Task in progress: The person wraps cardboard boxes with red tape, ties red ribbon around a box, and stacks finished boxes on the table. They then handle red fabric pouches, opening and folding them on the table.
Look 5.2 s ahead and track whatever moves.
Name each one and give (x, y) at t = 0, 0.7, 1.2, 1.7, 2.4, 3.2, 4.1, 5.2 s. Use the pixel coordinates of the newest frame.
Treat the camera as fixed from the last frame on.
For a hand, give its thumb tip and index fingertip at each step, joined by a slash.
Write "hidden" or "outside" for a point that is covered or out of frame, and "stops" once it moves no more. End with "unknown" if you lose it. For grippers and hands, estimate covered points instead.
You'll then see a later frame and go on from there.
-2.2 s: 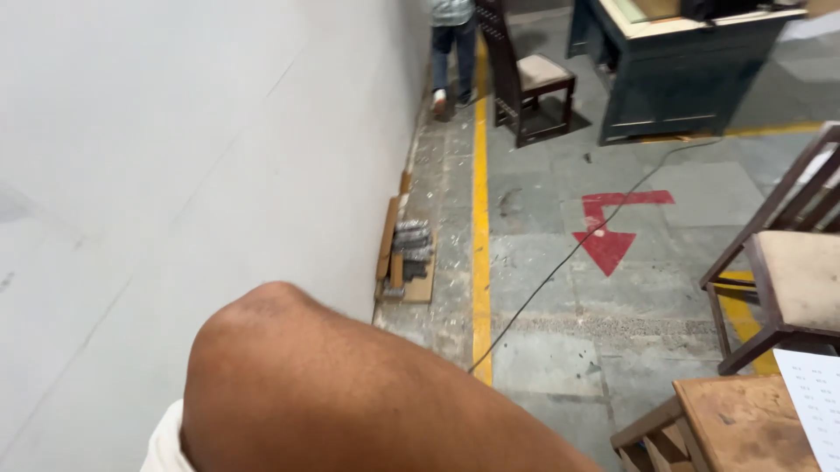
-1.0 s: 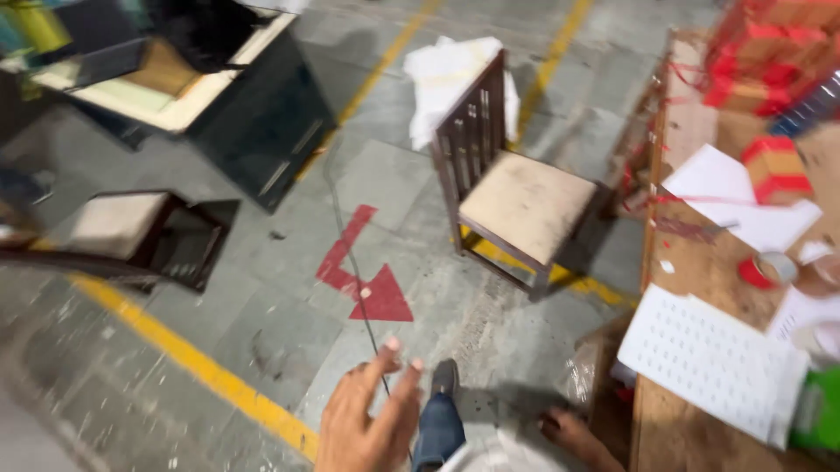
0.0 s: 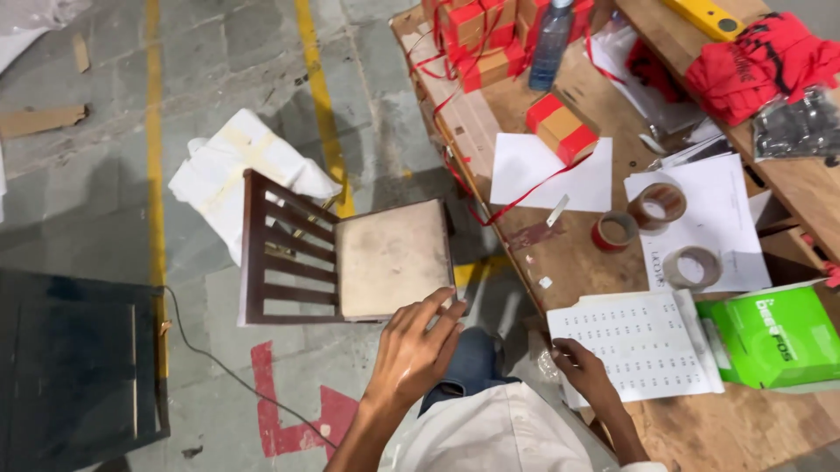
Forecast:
cardboard box with red tape: (562, 127) (562, 127) (592, 114) (595, 95) (557, 98) (533, 114) stops
red ribbon: (525, 195) (525, 195) (525, 195) (525, 195) (525, 195) (517, 165) (476, 178) (473, 184)
metal cutter blade: (556, 210) (556, 210) (556, 210) (556, 210) (556, 210) (534, 195) hidden hidden
left hand: (457, 331)/(462, 306) (577, 140)/(615, 112) (584, 118)/(611, 110) (581, 114)/(610, 95) (539, 126)/(567, 108) (507, 161)/(517, 162) (427, 178)/(433, 187) (440, 182)/(448, 178)
right hand: (554, 358)/(554, 347) (586, 328)/(590, 324) (540, 223)/(546, 225) (542, 179)/(548, 179) (525, 176)/(533, 172) (502, 195)/(528, 190) (451, 203)/(455, 202) (447, 193)/(449, 189)

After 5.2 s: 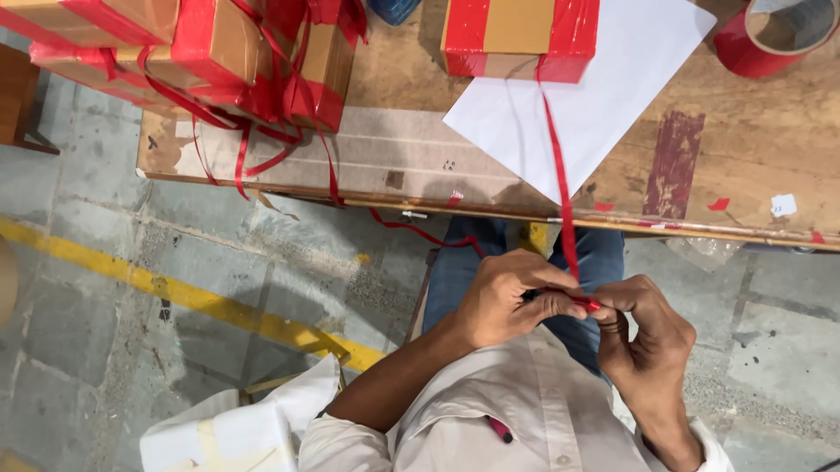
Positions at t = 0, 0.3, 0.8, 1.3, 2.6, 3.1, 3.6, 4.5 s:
red ribbon: (567, 223) (556, 223) (559, 227) (574, 214) (564, 207) (561, 197) (548, 184) (513, 202)
metal cutter blade: hidden hidden hidden (602, 277) hidden hidden hidden outside
left hand: (581, 312)/(581, 289) (579, 312)/(568, 287) (585, 294)/(573, 279) (602, 306)/(595, 274) (594, 276)/(591, 257) (594, 258)/(595, 253) (592, 258)/(589, 256) (514, 282)/(536, 250)
right hand: (598, 300)/(603, 298) (599, 303)/(604, 305) (624, 284)/(625, 288) (625, 282)/(628, 286) (621, 266)/(624, 271) (614, 263)/(615, 267) (620, 268)/(620, 272) (817, 254)/(794, 260)

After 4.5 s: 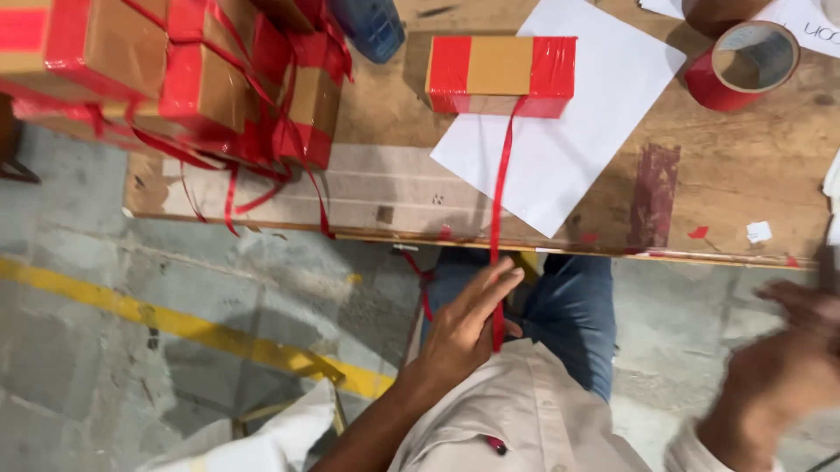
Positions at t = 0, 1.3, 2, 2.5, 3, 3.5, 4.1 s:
cardboard box with red tape: (501, 75) hidden hidden (490, 92) (495, 91) (485, 79) (492, 75)
red ribbon: (496, 236) (500, 200) stops
metal cutter blade: (827, 269) hidden hidden hidden hidden (666, 167) (666, 167)
left hand: (498, 318)/(517, 288) (422, 328)/(421, 312) (432, 323)/(431, 308) (434, 321)/(434, 308) (433, 321)/(434, 309) (435, 317)/(436, 303) (470, 310)/(473, 296)

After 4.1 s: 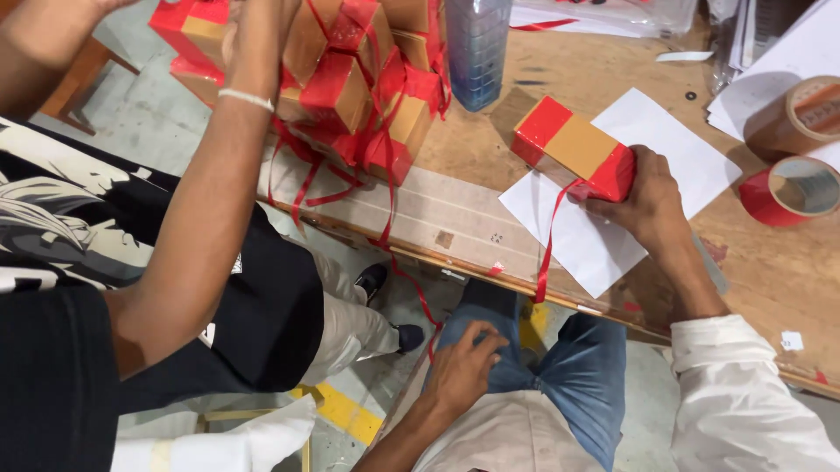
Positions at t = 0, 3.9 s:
left hand: (497, 358)/(503, 345) (441, 338)/(452, 326)
right hand: (589, 207)/(631, 152) (526, 47)/outside

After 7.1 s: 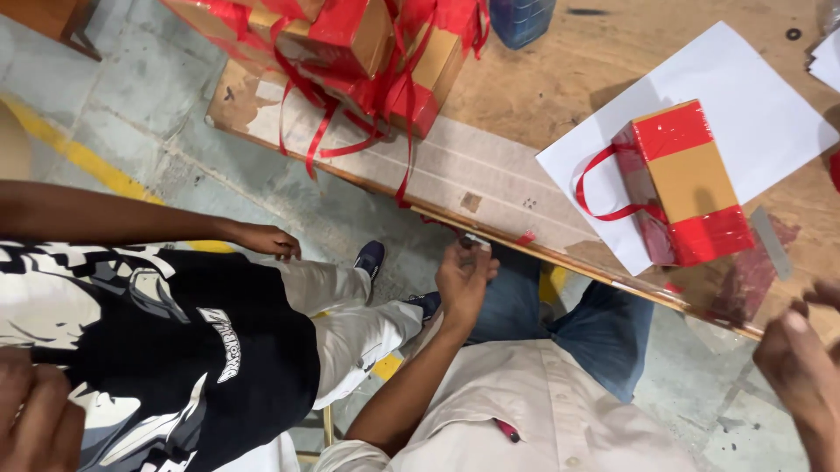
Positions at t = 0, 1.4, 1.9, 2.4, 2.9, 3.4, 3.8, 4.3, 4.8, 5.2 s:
left hand: (487, 246)/(482, 240) (517, 314)/(513, 308) (555, 306)/(542, 277) (552, 289)/(554, 274) (549, 285)/(554, 264) (556, 287)/(556, 270) stops

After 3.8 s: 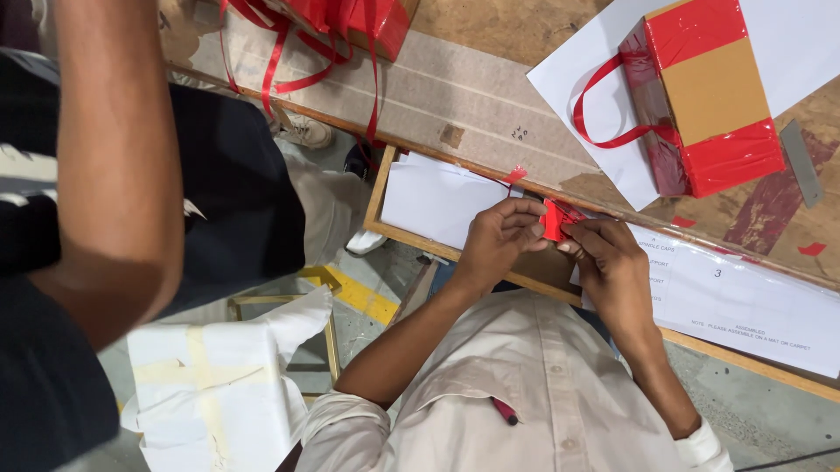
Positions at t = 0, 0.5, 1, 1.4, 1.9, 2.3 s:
left hand: (542, 225)/(545, 210) (545, 232)/(544, 214) (540, 231)/(544, 214) (539, 231)/(545, 214) (556, 239)/(551, 225) (555, 245)/(549, 226)

